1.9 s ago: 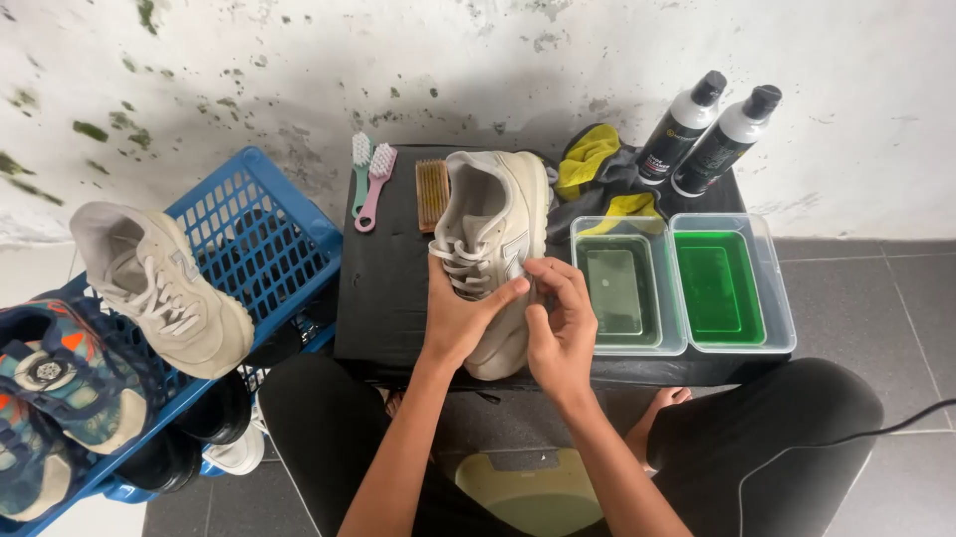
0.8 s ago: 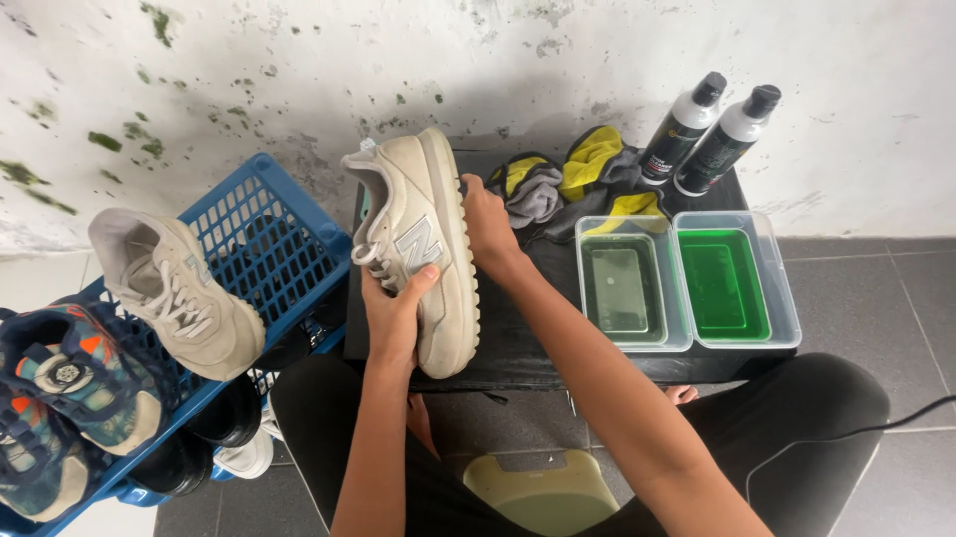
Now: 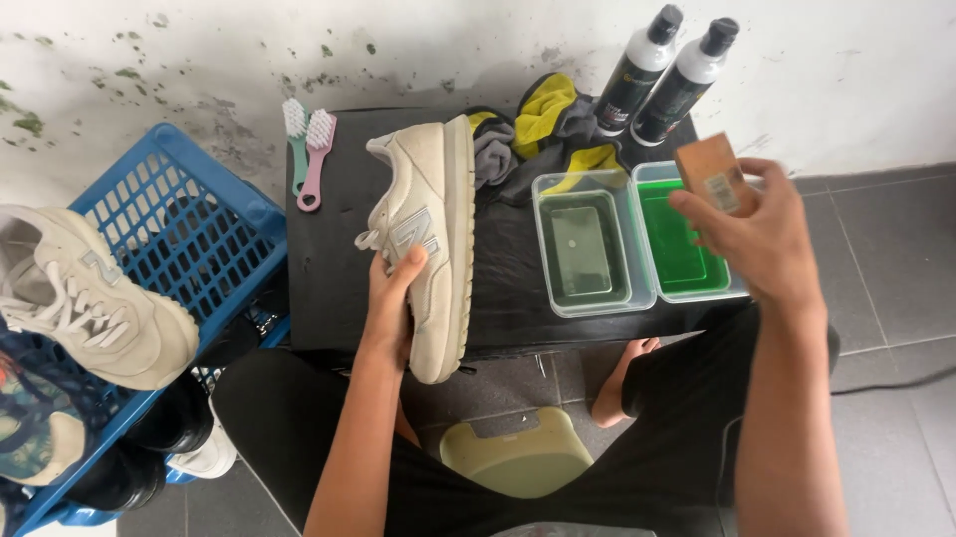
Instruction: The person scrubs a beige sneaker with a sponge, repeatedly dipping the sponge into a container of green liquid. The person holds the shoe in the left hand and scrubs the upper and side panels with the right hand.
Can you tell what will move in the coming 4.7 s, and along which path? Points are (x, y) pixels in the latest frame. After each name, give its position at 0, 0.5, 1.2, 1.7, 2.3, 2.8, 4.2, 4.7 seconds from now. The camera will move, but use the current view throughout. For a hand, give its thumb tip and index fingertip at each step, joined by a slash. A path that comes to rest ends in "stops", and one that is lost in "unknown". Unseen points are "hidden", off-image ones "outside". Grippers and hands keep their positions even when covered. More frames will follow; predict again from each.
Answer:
beige sneaker: (427, 246) (447, 254) (465, 265) (459, 262) (463, 264) (446, 264) (451, 276) (448, 273)
wooden block scrub brush: (714, 179) (686, 226) (712, 224) (718, 228) (639, 235) (512, 217) (528, 194) (504, 283)
left hand: (420, 248)/(408, 222) (432, 236)/(427, 216) (446, 239)/(451, 225) (450, 232)/(446, 207) (462, 244)/(444, 202) (458, 233)/(443, 215) (464, 253)/(449, 229) (457, 254)/(441, 236)
right hand: (677, 197)/(732, 167) (669, 226)/(695, 202) (725, 215)/(713, 194) (732, 209)/(721, 191) (663, 209)/(624, 199) (504, 239)/(504, 189) (519, 216)/(515, 171) (506, 302)/(495, 264)

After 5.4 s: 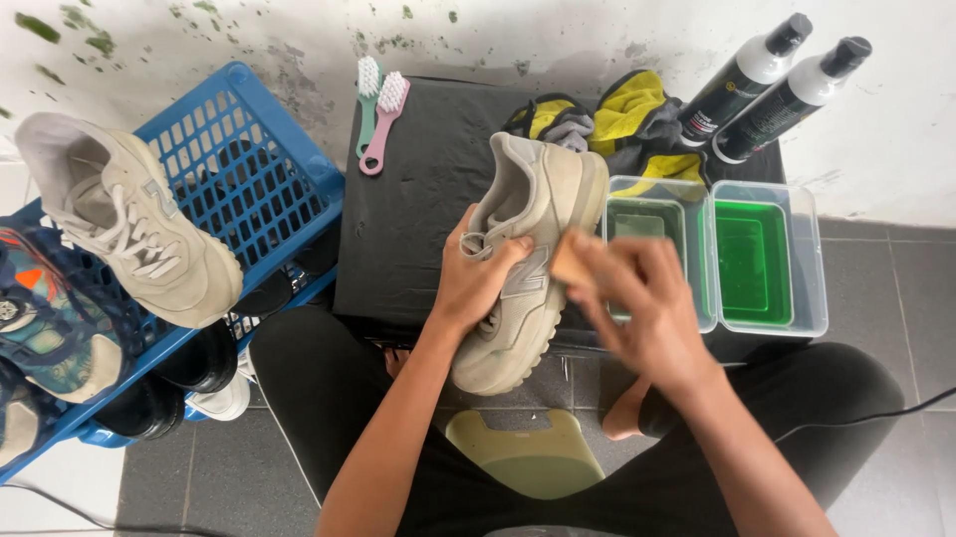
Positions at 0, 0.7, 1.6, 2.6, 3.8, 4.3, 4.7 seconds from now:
beige sneaker: (527, 263) (528, 257) (513, 249) stops
wooden block scrub brush: (586, 267) (576, 312) (557, 356) (555, 382) (577, 295) (567, 351) (570, 319)
left hand: (541, 234)/(523, 217) (535, 227)/(522, 208) (501, 216)/(492, 188) (499, 216)/(489, 194) (513, 206)/(485, 200) (500, 217)/(496, 201) (500, 217)/(502, 211)
right hand: (577, 286)/(574, 248) (565, 328)/(564, 283) (540, 375)/(549, 334) (543, 398)/(547, 365) (563, 310)/(567, 268) (556, 369)/(564, 328) (554, 342)/(564, 292)

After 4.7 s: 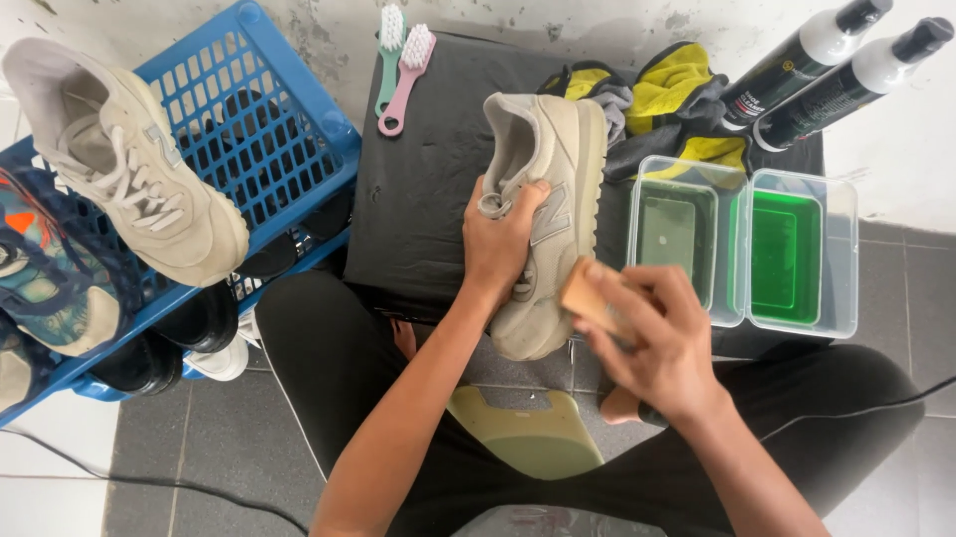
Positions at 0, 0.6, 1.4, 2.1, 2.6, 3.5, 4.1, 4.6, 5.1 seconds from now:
beige sneaker: (544, 222) (541, 216) (544, 213) (546, 220) (557, 230) (597, 270) (583, 257) (591, 266) (576, 258)
wooden block scrub brush: (602, 300) (584, 319) (579, 354) (618, 243) (612, 306) (690, 259) (649, 278) (727, 164) (644, 288)
left hand: (537, 185)/(536, 180) (552, 166)/(522, 163) (567, 160)/(531, 149) (567, 166)/(535, 157) (572, 184)/(545, 171) (603, 243)/(588, 232) (594, 248)/(572, 222) (598, 264)/(579, 225) (581, 250)/(563, 218)
right hand: (582, 323)/(599, 270) (563, 335)/(560, 297) (561, 371)/(562, 336) (591, 254)/(600, 211) (590, 328)/(593, 285) (656, 279)/(685, 230) (634, 292)/(651, 251) (702, 169)/(728, 126) (624, 307)/(645, 260)

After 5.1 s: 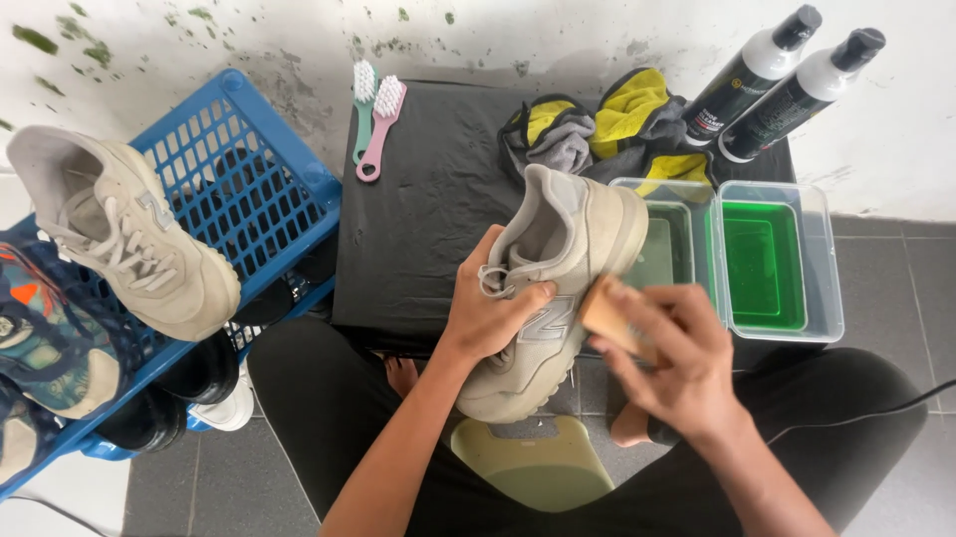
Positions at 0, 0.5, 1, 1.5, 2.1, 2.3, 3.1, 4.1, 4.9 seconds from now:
beige sneaker: (550, 295) (555, 298) (540, 282) (529, 266) (536, 270) (532, 270) (543, 283) (533, 294) (531, 281)
wooden block scrub brush: (620, 319) (682, 196) (606, 289) (613, 205) (636, 167) (621, 199) (646, 169) (602, 314) (615, 277)
left hand: (553, 287)/(535, 257) (565, 295)/(543, 260) (546, 259)/(526, 244) (540, 229)/(520, 220) (549, 243)/(526, 228) (538, 237)/(523, 225) (551, 254)/(535, 241) (541, 261)/(522, 254) (532, 255)/(516, 246)
right hand: (603, 339)/(618, 292) (658, 200)/(682, 155) (590, 308)/(602, 263) (591, 220)/(605, 180) (614, 175)/(631, 135) (601, 214)/(612, 175) (624, 175)/(640, 133) (582, 329)/(590, 287) (600, 292)/(606, 250)

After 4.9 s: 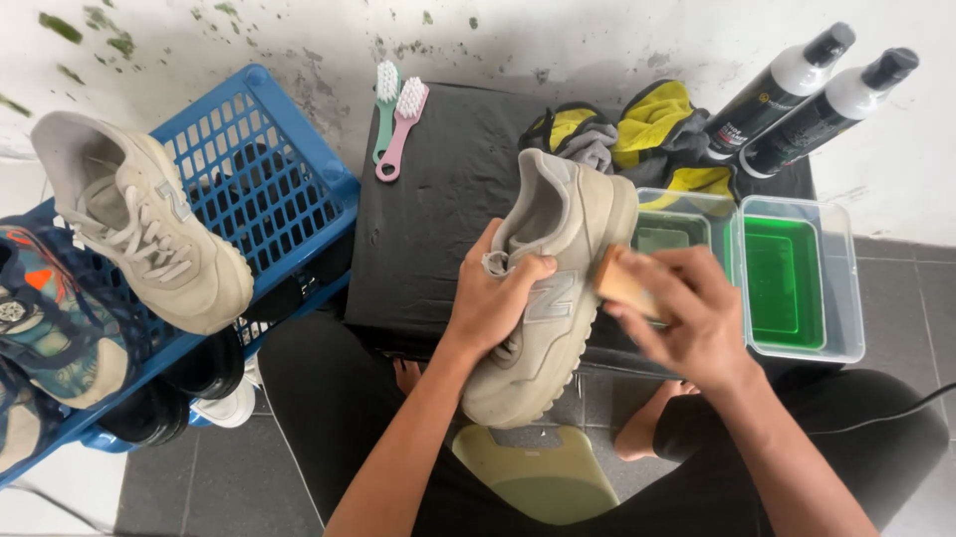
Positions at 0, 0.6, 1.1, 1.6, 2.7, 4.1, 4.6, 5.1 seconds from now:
beige sneaker: (550, 288) (543, 287) (551, 298) (567, 310) (563, 295) (555, 293) (559, 302) (541, 271)
wooden block scrub brush: (633, 286) (620, 309) (652, 275) (689, 208) (630, 325) (615, 346) (639, 274) (612, 298)
left hand: (553, 261)/(535, 253) (554, 258)/(536, 250) (564, 284)/(543, 262) (586, 298)/(562, 269) (562, 261)/(551, 259) (547, 256)/(550, 249) (568, 260)/(549, 251) (576, 205)/(533, 205)
right hand: (618, 301)/(625, 259) (605, 323)/(608, 285) (638, 291)/(646, 250) (669, 210)/(683, 175) (602, 348)/(622, 291) (590, 372)/(606, 315) (620, 287)/(629, 246) (595, 311)/(593, 270)

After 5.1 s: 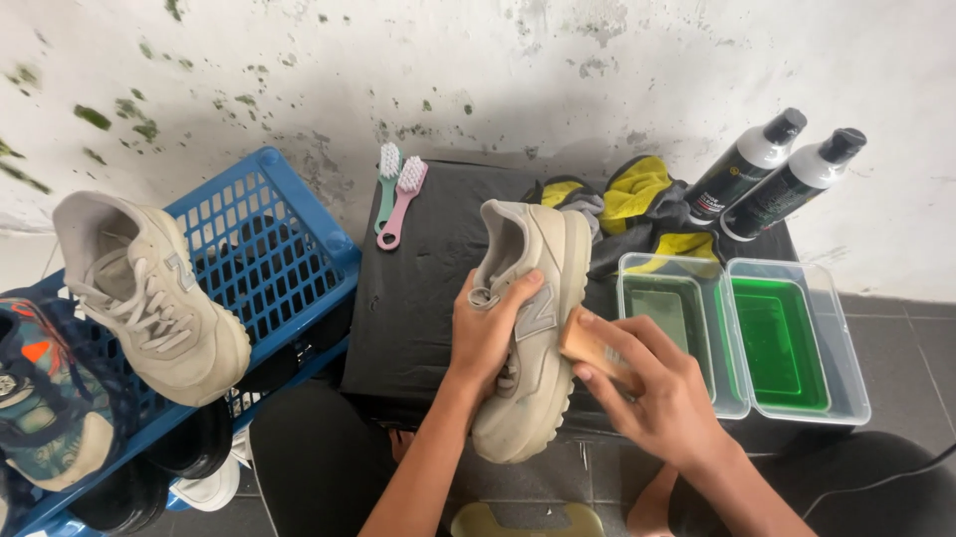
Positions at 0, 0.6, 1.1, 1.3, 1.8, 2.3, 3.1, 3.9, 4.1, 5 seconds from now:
beige sneaker: (530, 325) (522, 270) (517, 267) (523, 273) (527, 279) (511, 266) (544, 289) (537, 282) (541, 285) (551, 296)
wooden block scrub brush: (600, 351) (582, 251) (575, 344) (595, 287) (594, 355) (578, 381) (628, 327) (598, 417) (609, 385) (633, 333)
left hand: (560, 262)/(521, 263) (541, 197)/(494, 210) (506, 208)/(489, 210) (513, 219)/(495, 216) (515, 226)/(511, 220) (486, 211)/(460, 210) (530, 235)/(493, 235) (518, 229)/(498, 216) (523, 232)/(505, 220) (539, 244)/(487, 243)
right hand: (585, 364)/(580, 324) (562, 263)/(563, 230) (555, 365)/(555, 319) (575, 300)/(579, 265) (574, 372)/(575, 328) (555, 404)/(563, 357) (605, 342)/(611, 298) (577, 438)/(576, 394) (586, 409)/(589, 361) (609, 351)/(617, 307)

